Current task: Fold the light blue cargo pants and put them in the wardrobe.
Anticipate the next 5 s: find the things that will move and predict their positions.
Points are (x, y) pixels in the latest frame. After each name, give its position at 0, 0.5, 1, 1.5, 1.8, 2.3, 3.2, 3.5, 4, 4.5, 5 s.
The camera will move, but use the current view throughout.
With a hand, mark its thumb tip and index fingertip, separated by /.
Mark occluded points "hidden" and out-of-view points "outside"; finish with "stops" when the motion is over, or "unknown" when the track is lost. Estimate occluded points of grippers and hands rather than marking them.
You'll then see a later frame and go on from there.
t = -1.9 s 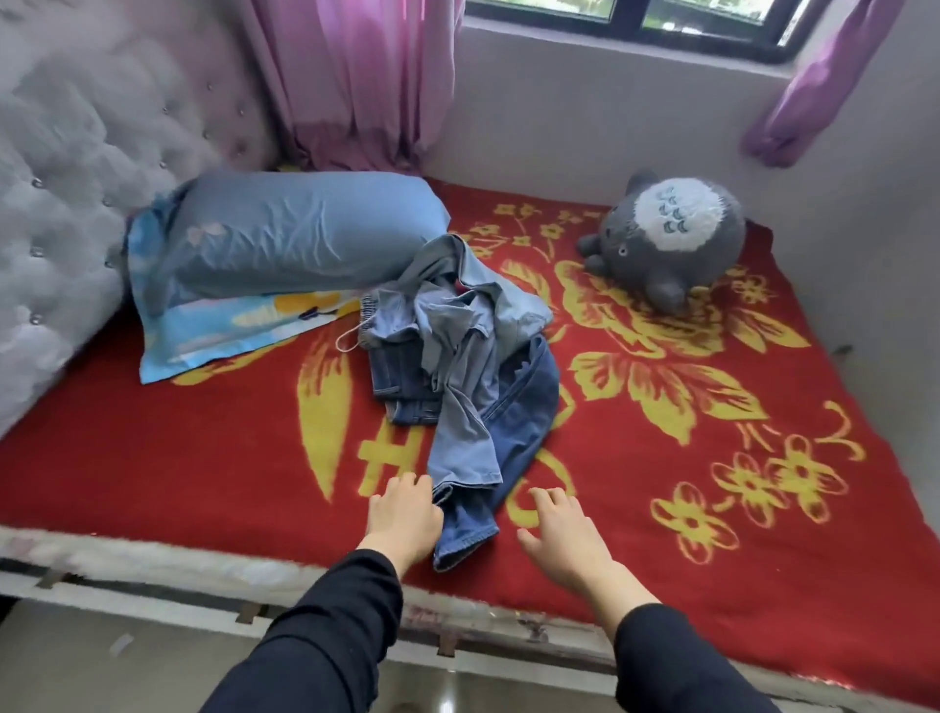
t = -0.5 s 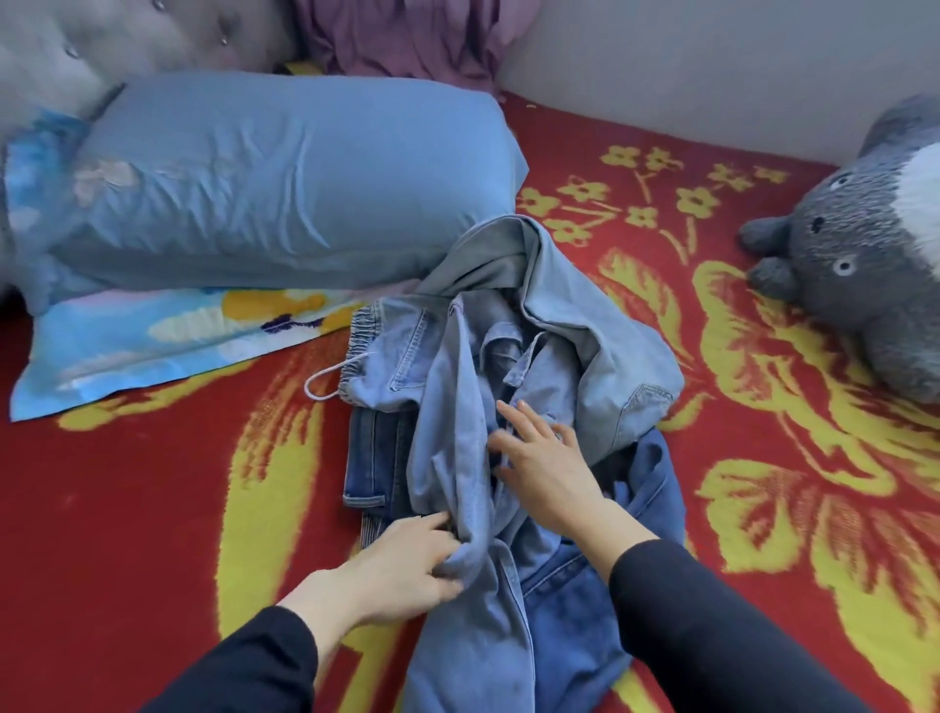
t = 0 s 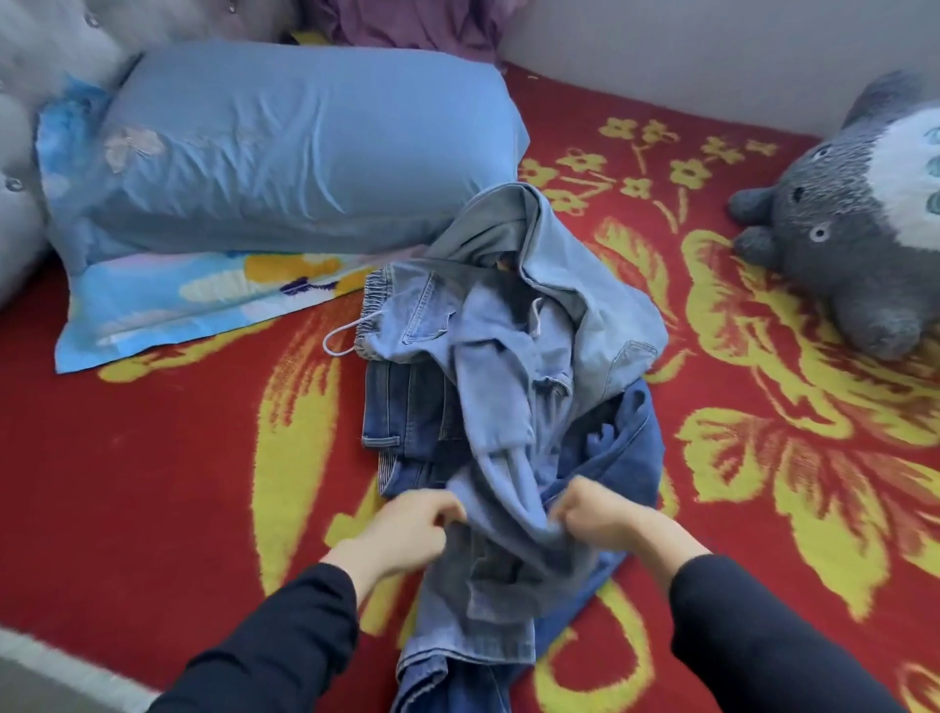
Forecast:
light blue cargo pants: (496, 441) (506, 454) (511, 457) (512, 490) (555, 557) (740, 692) outside outside outside (914, 632) (860, 675)
left hand: (431, 528)/(467, 512) (454, 354)/(433, 367) (486, 481)/(489, 477) (388, 454)/(385, 444) (490, 528)/(442, 533) outside/(746, 707) outside outside (850, 541)/(827, 533) outside outside
right hand: (566, 522)/(557, 536) (634, 504)/(611, 509) (471, 386)/(489, 352) (570, 496)/(552, 485) (746, 591)/(778, 556) outside outside outside outside outside outside

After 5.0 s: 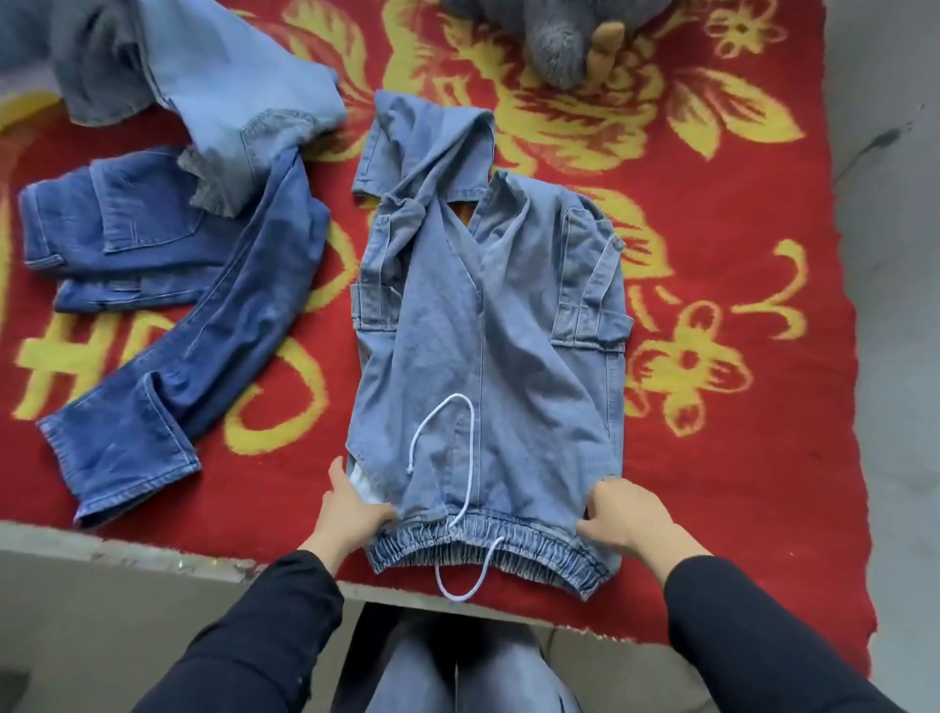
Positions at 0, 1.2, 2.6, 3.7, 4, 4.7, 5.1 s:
light blue cargo pants: (485, 360) (484, 375) (505, 348) (534, 309) (528, 322) (538, 362) (531, 410)
left hand: (394, 512)/(339, 456) (378, 337)/(357, 313) (485, 300)/(490, 298) (458, 309)/(459, 270) (513, 382)/(529, 344) (524, 537)/(545, 505) (509, 594)/(520, 569)
right hand: (585, 519)/(609, 524) (550, 334)/(542, 341) (576, 308)/(571, 299) (667, 183)/(684, 176) (642, 352)/(686, 339) (699, 501)/(714, 510) (664, 547)/(680, 516)

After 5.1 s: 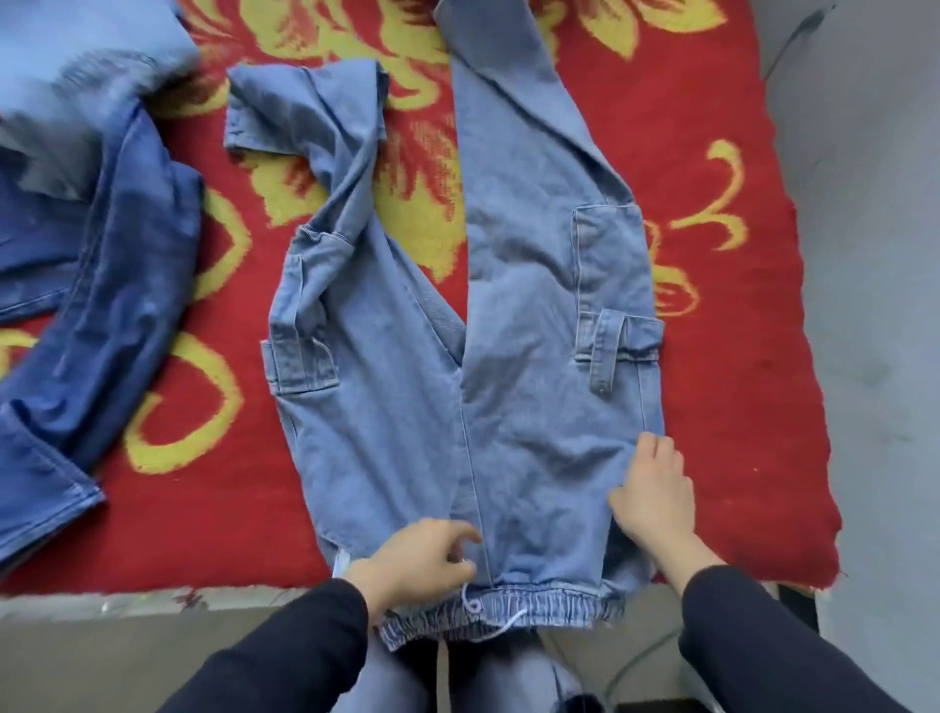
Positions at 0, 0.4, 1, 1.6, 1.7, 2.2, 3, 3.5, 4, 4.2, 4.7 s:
light blue cargo pants: (470, 368) (458, 384) (390, 311) (338, 221) (363, 248) (385, 281) (445, 353) (445, 353) (445, 353) (443, 355) (446, 363)
left hand: (471, 567)/(482, 537) (323, 319)/(301, 275) (269, 205)/(238, 160) (237, 80)/(249, 77) (225, 87)/(232, 89) (231, 127)/(240, 129) (328, 272)/(288, 226) (559, 369)/(560, 326) (668, 462)/(629, 446) (675, 503)/(627, 470) (500, 509)/(517, 485)
right hand: (627, 486)/(640, 451) (441, 327)/(442, 305) (358, 154)/(380, 145) outside outside (371, 118)/(366, 119) (477, 254)/(484, 239) (633, 316)/(650, 323) (693, 362)/(674, 370) (650, 333)/(650, 334) (551, 277)/(561, 278)

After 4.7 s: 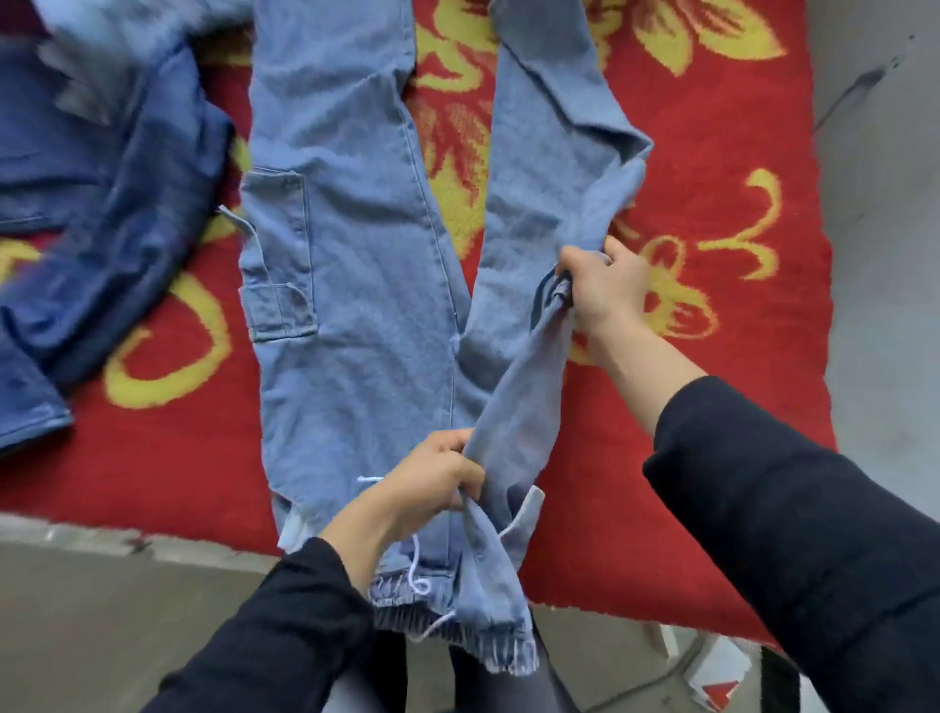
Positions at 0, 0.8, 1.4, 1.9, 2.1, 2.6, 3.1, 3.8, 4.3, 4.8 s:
light blue cargo pants: (441, 345) (399, 307) (408, 311) (428, 305) (428, 305) (437, 274) (407, 241) (387, 225) (363, 178) (382, 244)
left hand: (467, 498)/(490, 477) (276, 528)/(276, 526) (274, 538)/(259, 560) (280, 237)/(285, 217) (319, 190)/(322, 167) (358, 182)/(353, 191) (289, 150)/(285, 143) (299, 93)/(308, 113) outside (284, 78)/(264, 56)
right hand: (561, 264)/(570, 264) (423, 461)/(476, 426) (453, 470)/(465, 456) (419, 191)/(444, 170) (410, 109)/(447, 84) (478, 10)/(484, 18) outside outside outside (377, 89)/(407, 55)

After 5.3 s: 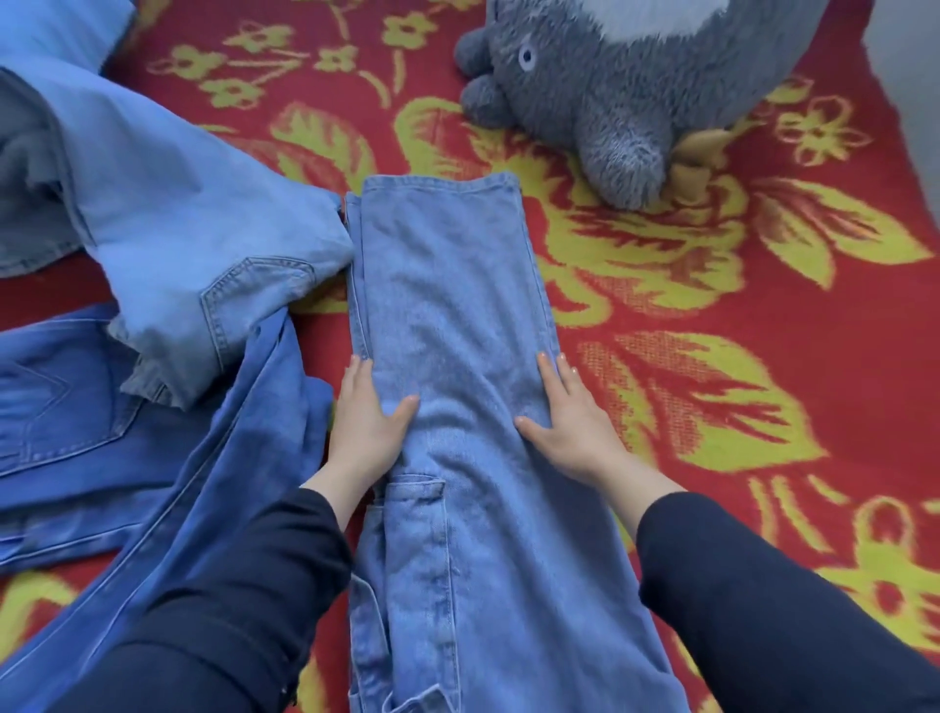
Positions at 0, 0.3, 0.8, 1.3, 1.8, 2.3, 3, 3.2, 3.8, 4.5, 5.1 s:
light blue cargo pants: (485, 492) (483, 503) (491, 565) (508, 649) outside outside (502, 595) (504, 597) (519, 610) outside outside
left hand: (414, 393)/(377, 358) (417, 453)/(395, 466) (371, 564)/(367, 571) outside outside outside (495, 701)/(453, 592) outside/(481, 661) outside outside outside/(449, 630)
right hand: (518, 415)/(543, 349) (529, 485)/(554, 413) (607, 660)/(628, 645) outside outside outside (565, 700)/(569, 592) outside/(582, 649) outside outside (565, 709)/(561, 615)

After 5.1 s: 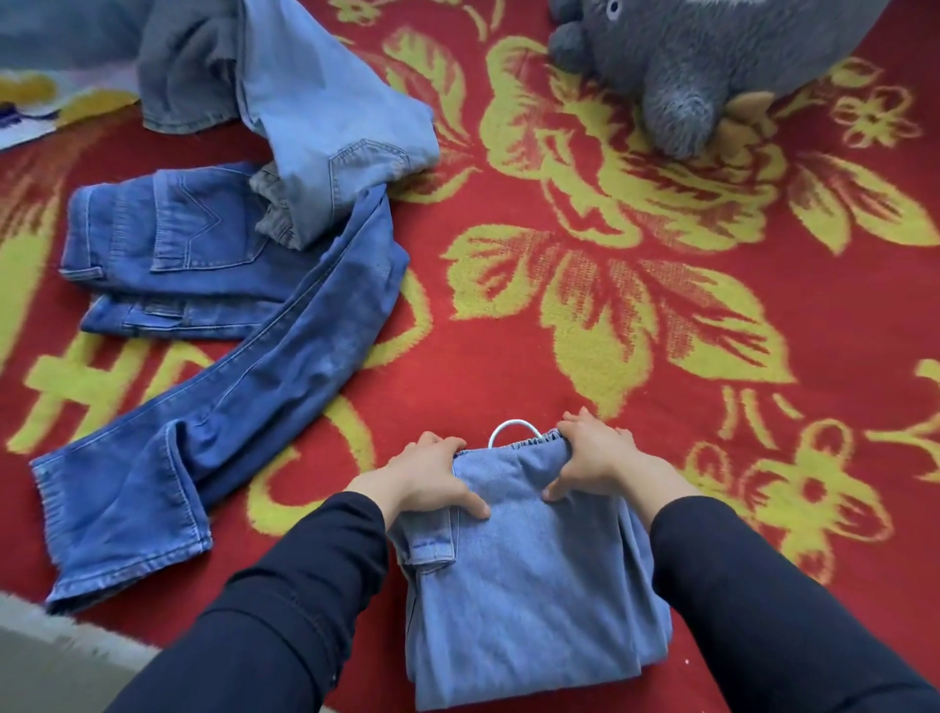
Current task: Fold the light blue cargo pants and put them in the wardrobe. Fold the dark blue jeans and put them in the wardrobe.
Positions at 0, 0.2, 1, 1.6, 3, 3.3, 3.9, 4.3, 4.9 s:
light blue cargo pants: (529, 566) (526, 591) outside hidden outside outside outside outside outside
left hand: (490, 509)/(467, 443) (486, 557)/(465, 478) outside unknown
right hand: (543, 496)/(552, 449) (550, 525)/(560, 484) outside unknown

